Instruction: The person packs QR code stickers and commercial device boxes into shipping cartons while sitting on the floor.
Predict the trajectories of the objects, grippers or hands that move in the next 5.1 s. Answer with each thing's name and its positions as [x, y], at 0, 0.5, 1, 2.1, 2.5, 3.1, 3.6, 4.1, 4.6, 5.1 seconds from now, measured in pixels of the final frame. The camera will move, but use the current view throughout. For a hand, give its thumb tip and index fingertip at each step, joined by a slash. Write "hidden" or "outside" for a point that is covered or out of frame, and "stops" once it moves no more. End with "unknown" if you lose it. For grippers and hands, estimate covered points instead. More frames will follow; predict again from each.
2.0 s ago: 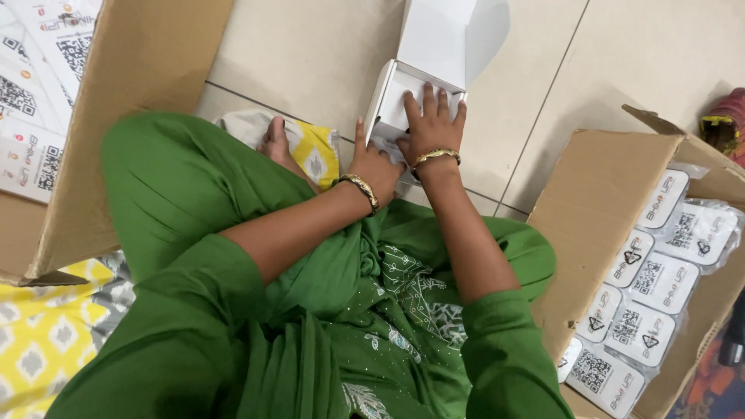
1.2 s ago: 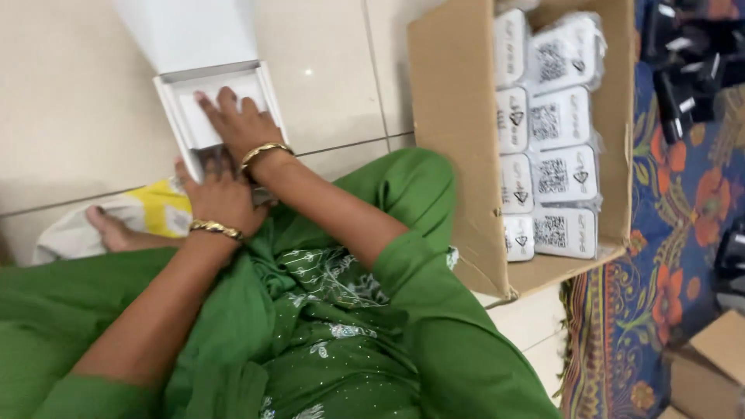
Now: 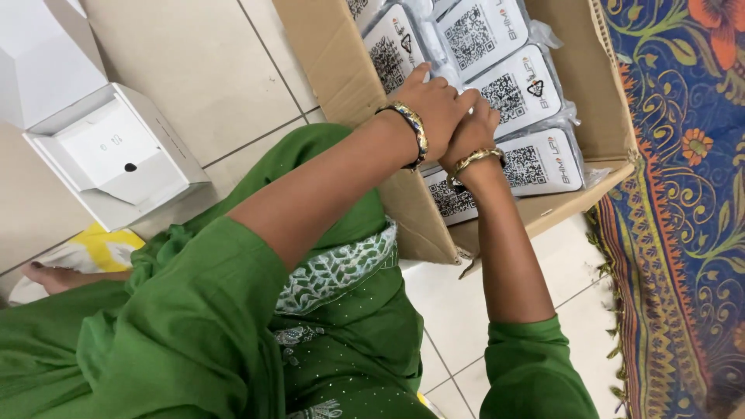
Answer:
white Jio product box: [114, 155] [114, 155] [114, 155] [114, 155] [114, 155] [114, 155] [114, 155] [114, 155] [114, 155] [48, 242]
plastic-wrapped QR code device: [436, 122] [483, 145] [130, 173] [19, 208] outside outside outside hidden hidden hidden
left hand: [442, 132]/[467, 95] [403, 161]/[388, 105] outside [64, 290]/outside outside outside outside [25, 298]/outside [82, 282]/[7, 237] [80, 289]/[20, 251]
right hand: [430, 135]/[442, 106] [503, 161]/[507, 135] [186, 244]/[174, 206] [88, 268]/[19, 199] [40, 303]/outside outside outside [50, 240]/[55, 218] [20, 156]/[70, 124] outside

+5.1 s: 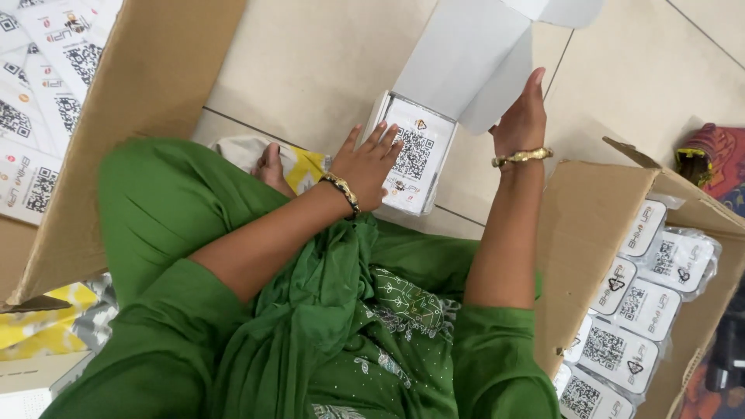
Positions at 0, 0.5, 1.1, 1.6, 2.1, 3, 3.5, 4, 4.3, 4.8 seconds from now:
white Jio product box: [411, 155] [411, 154] [416, 161] [407, 140] [400, 126] [403, 153] [405, 152] outside hidden hidden
left hand: [382, 188]/[394, 143] [389, 164]/[420, 84] [378, 172]/[411, 117] [375, 173]/[385, 120] [367, 181]/[347, 176] [351, 194]/[370, 171] [353, 198]/[370, 182] outside [377, 90]/[374, 71] outside
right hand: [552, 73]/[505, 69] [480, 145]/[481, 121] [466, 168]/[475, 133] [446, 185]/[432, 147] [406, 198]/[412, 180] [401, 205]/[408, 184] [401, 210]/[404, 191] [517, 34]/outside [453, 128]/[456, 105] [309, 122]/[311, 77]

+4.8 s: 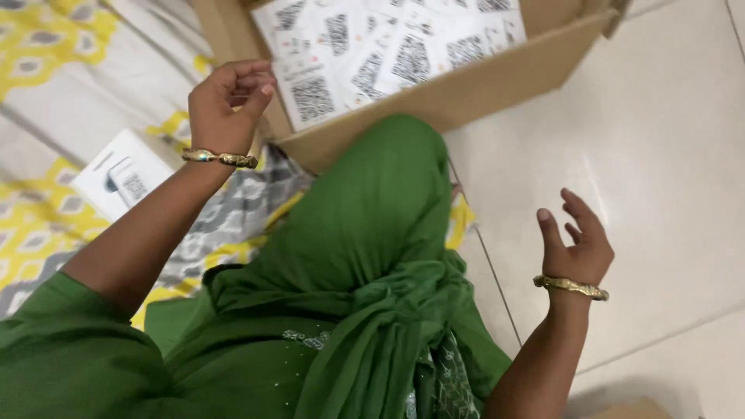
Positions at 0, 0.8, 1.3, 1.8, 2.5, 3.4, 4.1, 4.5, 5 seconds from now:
white Jio product box: [126, 180] [154, 200] [142, 144] [404, 229] [539, 278] [574, 285] [566, 286] [554, 287] [543, 286]
left hand: [275, 93]/[273, 70] [124, 218]/[147, 211] [98, 185]/[73, 143] [355, 188]/[445, 107] [513, 282]/[525, 239] [479, 309]/[485, 305] [511, 316]/[527, 311] [495, 314]/[509, 311] [540, 307]/[530, 300]
right hand: [534, 216]/[558, 195] [199, 224]/[202, 191] [217, 229]/[205, 194] [465, 280]/[534, 194] [535, 314]/[515, 309] [574, 340]/[563, 336] [608, 351]/[591, 346] [682, 317]/[699, 313] [566, 295]/[583, 284]

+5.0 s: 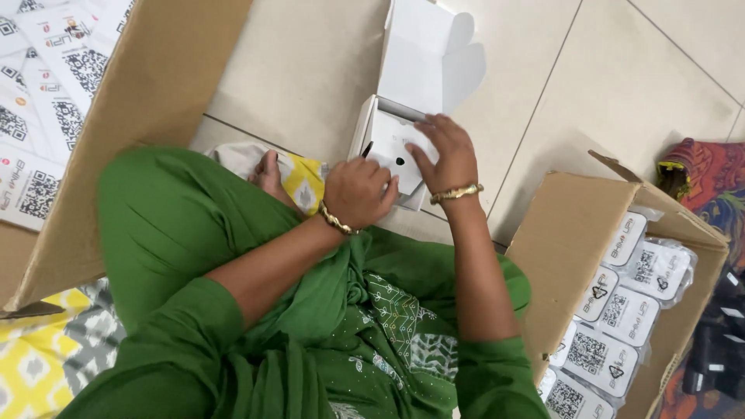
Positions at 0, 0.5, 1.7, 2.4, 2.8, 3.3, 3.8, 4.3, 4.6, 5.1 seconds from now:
plastic-wrapped QR code device: [596, 293] [596, 293] [596, 293] [596, 293] [596, 293] [596, 293] [601, 306] [602, 301] [610, 317] [647, 305]
left hand: [393, 183]/[381, 184] [356, 166]/[371, 114] [376, 127]/[383, 111] [378, 147]/[406, 106] [377, 132]/[395, 97] [415, 164]/[431, 115] [607, 307]/[624, 297] [591, 299]/[620, 287] [625, 319]/[654, 294] [609, 251]/[605, 252]
right hand: [412, 148]/[419, 126] [388, 174]/[403, 142] [412, 161]/[410, 124] [401, 161]/[440, 122] [406, 156]/[426, 116] [604, 246]/[619, 230] [590, 303]/[608, 297] [573, 300]/[605, 295] [617, 326]/[650, 315] [651, 346]/[655, 312]

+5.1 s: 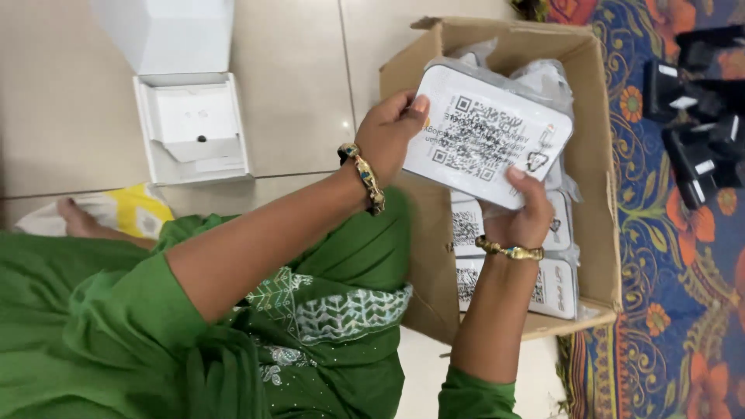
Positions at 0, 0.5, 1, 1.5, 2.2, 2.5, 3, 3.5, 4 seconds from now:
plastic-wrapped QR code device: [487, 135] [192, 108] [159, 124] [136, 114] [112, 144] outside outside outside hidden
white QR code sticker packet: hidden hidden hidden hidden outside outside outside outside [163, 124]
left hand: [425, 102]/[434, 105] outside/[188, 14] [161, 99]/[157, 77] [182, 167]/[147, 106] [155, 183]/[141, 135] outside outside outside [162, 187]/[122, 133]
right hand: [515, 175]/[518, 136] [242, 101]/[250, 103] [198, 119]/[206, 127] [194, 131]/[221, 105] [197, 161]/[191, 98] outside outside outside [215, 133]/[221, 113]

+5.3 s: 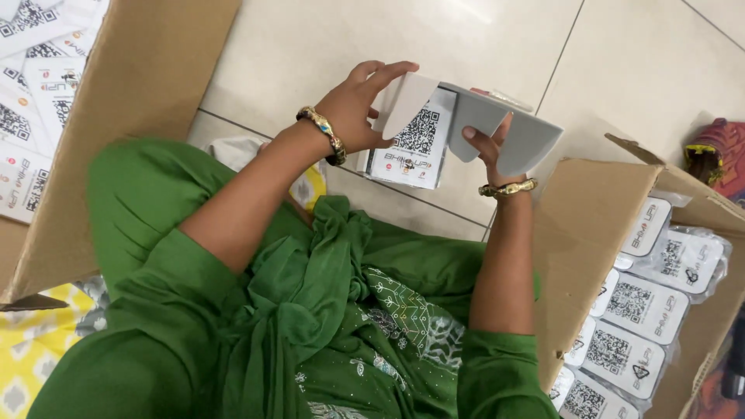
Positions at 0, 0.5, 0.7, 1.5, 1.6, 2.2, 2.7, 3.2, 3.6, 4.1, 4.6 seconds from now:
white Jio product box: [410, 137] [423, 143] [412, 146] [414, 118] [412, 117] [407, 123] [411, 136] [407, 125] [412, 114] [422, 116] [421, 124]
left hand: [391, 147]/[412, 63] [369, 166]/[402, 111] [360, 155]/[392, 134] [376, 184]/[363, 177] [375, 185]/[359, 178] [373, 191]/[358, 183] [364, 176]/[390, 131] [374, 165]/[380, 143] [372, 163]/[378, 144] [382, 167]/[373, 99] [382, 170]/[375, 107]
right hand: [465, 130]/[481, 100] [450, 174]/[464, 114] [467, 193]/[445, 135] [419, 201]/[418, 181] [419, 201]/[420, 179] [414, 205]/[415, 184] [406, 208]/[431, 143] [400, 179]/[413, 148] [413, 171]/[415, 149] [405, 179]/[464, 131] [412, 189]/[465, 139]

